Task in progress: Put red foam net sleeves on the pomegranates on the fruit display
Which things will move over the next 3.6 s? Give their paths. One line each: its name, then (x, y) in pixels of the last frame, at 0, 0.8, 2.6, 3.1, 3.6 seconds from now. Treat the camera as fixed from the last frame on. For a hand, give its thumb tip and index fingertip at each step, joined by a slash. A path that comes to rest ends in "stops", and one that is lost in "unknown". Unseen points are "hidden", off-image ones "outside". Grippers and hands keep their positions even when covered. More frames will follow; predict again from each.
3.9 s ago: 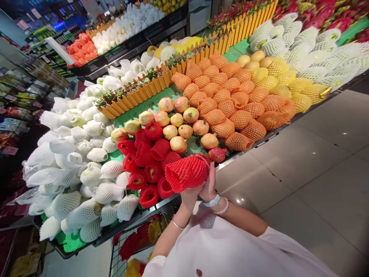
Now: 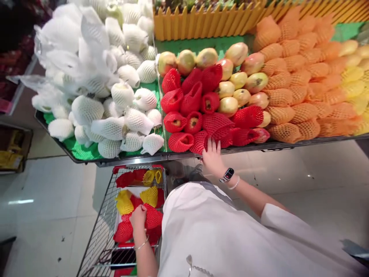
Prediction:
red foam net sleeve: hidden (241, 136) (247, 129) (251, 131) (247, 138)
right hand: (201, 158)/(202, 148) (267, 138)/(266, 137) (258, 137)/(246, 129) (260, 141)/(253, 125) (269, 127)/(258, 122)

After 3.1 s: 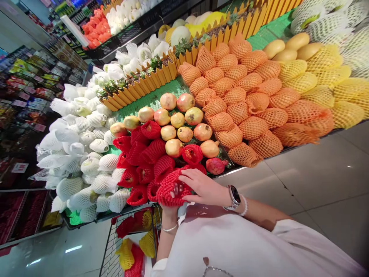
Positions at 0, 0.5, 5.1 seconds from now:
red foam net sleeve: (172, 189) (178, 193) (157, 192)
right hand: (182, 199)/(176, 181) (189, 181)/(179, 177) (168, 154)/(163, 156)

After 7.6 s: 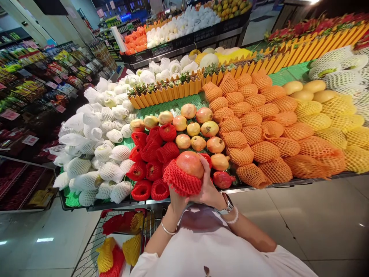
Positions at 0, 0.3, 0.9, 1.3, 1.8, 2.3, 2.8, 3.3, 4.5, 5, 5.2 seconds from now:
red foam net sleeve: (182, 179) (197, 174) (196, 184) (190, 192) (194, 191) (192, 188) (192, 191) (187, 192) (190, 179) (191, 188) (187, 185)
yellow-pink pomegranate: (190, 165) (201, 160) (197, 168) (190, 176) (192, 177) (190, 185) (189, 187) (186, 187) (187, 180) (188, 187) (184, 184)
left hand: (192, 186)/(186, 177) (189, 190)/(195, 184) (177, 177)/(182, 171) (175, 174)/(180, 166) (180, 176)/(181, 166) (176, 179)/(183, 177) (188, 203)/(182, 170) (186, 209)/(178, 170) (190, 206)/(173, 167) (194, 210)/(171, 173) (197, 197)/(172, 173)
right hand: (185, 200)/(199, 158) (200, 177)/(209, 154) (201, 183)/(205, 159) (200, 194)/(194, 164) (203, 176)/(195, 163) (199, 171)/(190, 165) (196, 172)/(186, 165) (197, 186)/(183, 165) unknown

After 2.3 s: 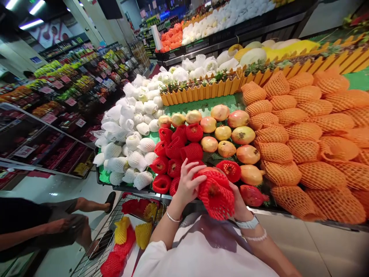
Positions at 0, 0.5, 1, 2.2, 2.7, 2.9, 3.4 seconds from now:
red foam net sleeve: (216, 194) (215, 197) (209, 197) (214, 184) (215, 194) (210, 189) (201, 182)
yellow-pink pomegranate: (214, 190) (213, 191) (208, 190) (210, 184) (211, 192) (206, 188) (198, 181)
left hand: (200, 180)/(208, 180) (210, 208)/(207, 173) (205, 213)/(202, 171) (210, 211)/(197, 167) (213, 216)/(193, 173) (218, 204)/(193, 173) (210, 196)/(183, 173)
right hand: (227, 178)/(216, 169) (222, 178)/(211, 168) (224, 193)/(207, 168) unknown

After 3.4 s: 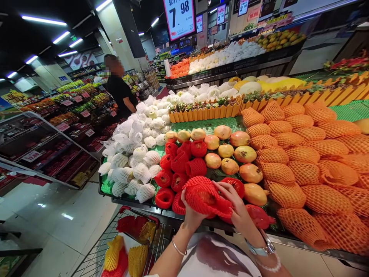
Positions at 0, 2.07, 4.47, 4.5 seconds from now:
red foam net sleeve: (206, 197) (228, 184) (220, 192) (219, 191)
yellow-pink pomegranate: (202, 196) (226, 186) (220, 194) (219, 193)
left hand: (214, 215)/(187, 187) (223, 205)/(207, 177) (212, 206)/(211, 188) (212, 205)/(211, 188)
right hand: (220, 199)/(212, 183) (242, 186)/(224, 178) (238, 197)/(216, 188) (238, 197)/(216, 188)

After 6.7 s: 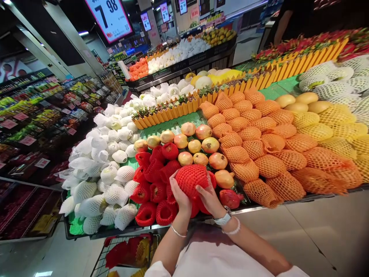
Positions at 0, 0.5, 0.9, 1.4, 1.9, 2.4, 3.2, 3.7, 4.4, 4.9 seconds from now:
red foam net sleeve: (192, 181) (187, 178) (181, 182) (193, 165) (184, 171) (189, 173) stops
yellow-pink pomegranate: (192, 181) (187, 178) (181, 182) (193, 165) (184, 171) (189, 173) stops
left hand: (173, 179)/(178, 174) (164, 181)/(169, 170) (165, 185)/(169, 173) (189, 165)/(193, 160) (180, 156)/(187, 150) (180, 162)/(184, 153) outside outside unknown
right hand: (195, 185)/(202, 167) (194, 175)/(189, 173) (184, 189)/(184, 177) (184, 173)/(204, 159) (186, 177)/(181, 165) (191, 180)/(192, 164) (166, 269)/(163, 272) outside outside (193, 276)/outside

